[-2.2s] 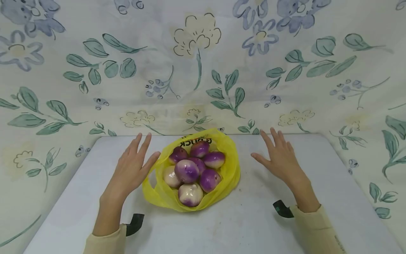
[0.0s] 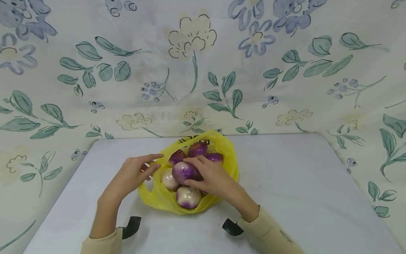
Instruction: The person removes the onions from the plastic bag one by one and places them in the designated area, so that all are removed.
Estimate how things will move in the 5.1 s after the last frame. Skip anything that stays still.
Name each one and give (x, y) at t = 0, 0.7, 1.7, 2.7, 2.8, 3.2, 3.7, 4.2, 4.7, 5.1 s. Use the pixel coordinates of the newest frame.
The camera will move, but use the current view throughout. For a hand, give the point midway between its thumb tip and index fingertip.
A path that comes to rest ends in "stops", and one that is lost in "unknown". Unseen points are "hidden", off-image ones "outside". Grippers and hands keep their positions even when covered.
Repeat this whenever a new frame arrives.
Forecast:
purple and white onion: (184, 173) (184, 175) (185, 174) (200, 158) (202, 156) (209, 153) (215, 148) (229, 147) (241, 143) (245, 146)
right hand: (174, 171) (175, 173) (176, 172) (192, 158) (194, 156) (200, 152) (207, 148) (220, 147) (231, 143) (235, 145)

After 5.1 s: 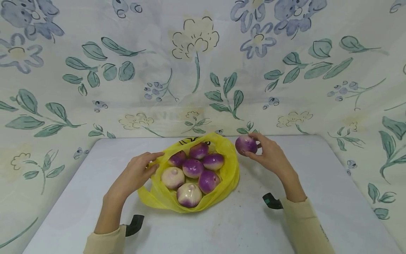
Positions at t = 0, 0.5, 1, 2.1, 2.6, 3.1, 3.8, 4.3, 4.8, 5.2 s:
right hand: (236, 145) (238, 148) (238, 149) (244, 147) (245, 144) (242, 145) (236, 147) (231, 150) (224, 154) (219, 157)

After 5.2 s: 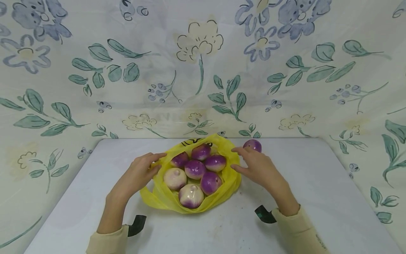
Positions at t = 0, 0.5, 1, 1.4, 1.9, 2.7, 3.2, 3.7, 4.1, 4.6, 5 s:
purple and white onion: (211, 183) (211, 183) (211, 183) (211, 183) (211, 183) (212, 184) (212, 184) (212, 185) (213, 184) (216, 180) (222, 172)
right hand: (221, 159) (215, 163) (207, 169) (204, 173) (199, 177) (198, 183) (198, 184) (198, 183) (198, 184) (202, 180) (209, 172)

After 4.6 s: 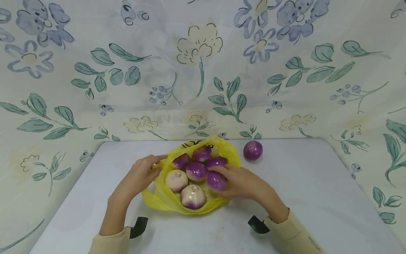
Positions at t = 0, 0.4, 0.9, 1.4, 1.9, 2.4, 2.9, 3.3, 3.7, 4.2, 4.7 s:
purple and white onion: (218, 181) (223, 173) (238, 160) (250, 152) (258, 149) (263, 148) (269, 147) (271, 147) (272, 148) (276, 149) (276, 151)
right hand: (203, 182) (210, 174) (225, 161) (236, 154) (245, 150) (248, 148) (254, 147) (256, 146) (258, 146) (262, 147) (262, 149)

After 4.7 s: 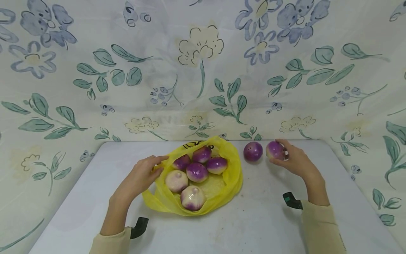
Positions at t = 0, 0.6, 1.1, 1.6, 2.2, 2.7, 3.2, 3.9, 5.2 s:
purple and white onion: (276, 152) (274, 154) (272, 156) (271, 156) (271, 156) (271, 157) stops
right hand: (262, 150) (261, 152) (259, 154) (259, 154) (259, 154) (260, 154) (259, 156) (258, 151) (230, 162)

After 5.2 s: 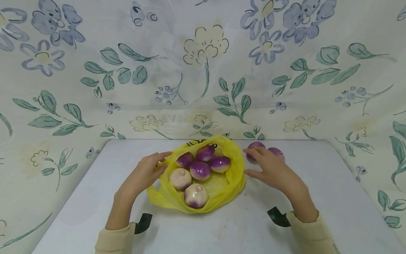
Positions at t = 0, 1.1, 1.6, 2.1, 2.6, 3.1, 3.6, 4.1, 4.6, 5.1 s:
right hand: (234, 161) (204, 181) (199, 188) (196, 192) (191, 195) (187, 196) (186, 197) (183, 200) stops

